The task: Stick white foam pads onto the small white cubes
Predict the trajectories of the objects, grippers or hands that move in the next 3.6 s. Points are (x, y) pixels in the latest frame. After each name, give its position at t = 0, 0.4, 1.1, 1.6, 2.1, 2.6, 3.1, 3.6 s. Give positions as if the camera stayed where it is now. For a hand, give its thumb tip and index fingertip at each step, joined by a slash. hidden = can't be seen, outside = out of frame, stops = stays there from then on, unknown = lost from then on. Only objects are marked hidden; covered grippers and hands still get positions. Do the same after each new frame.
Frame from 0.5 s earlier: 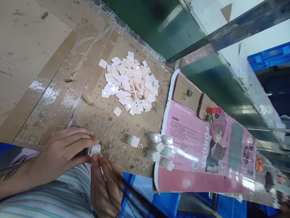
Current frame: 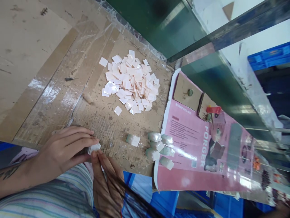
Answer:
left hand: (91, 151)/(97, 142) (90, 151)/(97, 142) (91, 149)/(98, 142) (92, 148)/(97, 144) (92, 150)/(97, 144) (92, 149)/(96, 143) (84, 153)/(91, 152) (84, 153)/(93, 152)
right hand: (96, 171)/(90, 153) (96, 169)/(90, 150) (91, 179)/(87, 156) (83, 180)/(79, 166) (90, 171)/(85, 156) (92, 167)/(87, 154) (101, 155)/(97, 148) (97, 154)/(95, 144)

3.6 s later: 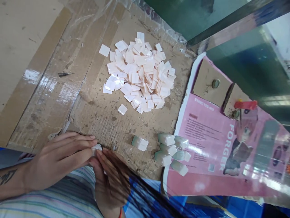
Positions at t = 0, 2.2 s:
left hand: (84, 156)/(93, 156) (68, 159)/(85, 164)

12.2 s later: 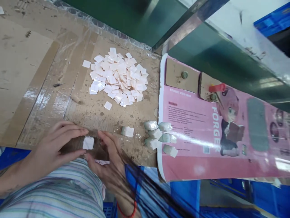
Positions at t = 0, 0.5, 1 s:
small whitish cube: (88, 144) (87, 142) (148, 152)
white square foam pad: (89, 143) (87, 141) (148, 151)
left hand: (82, 147)/(87, 134) (69, 145)/(86, 146) (109, 146)/(110, 130)
right hand: (88, 153)/(98, 133) (86, 145)/(87, 134) (140, 152)/(150, 147)

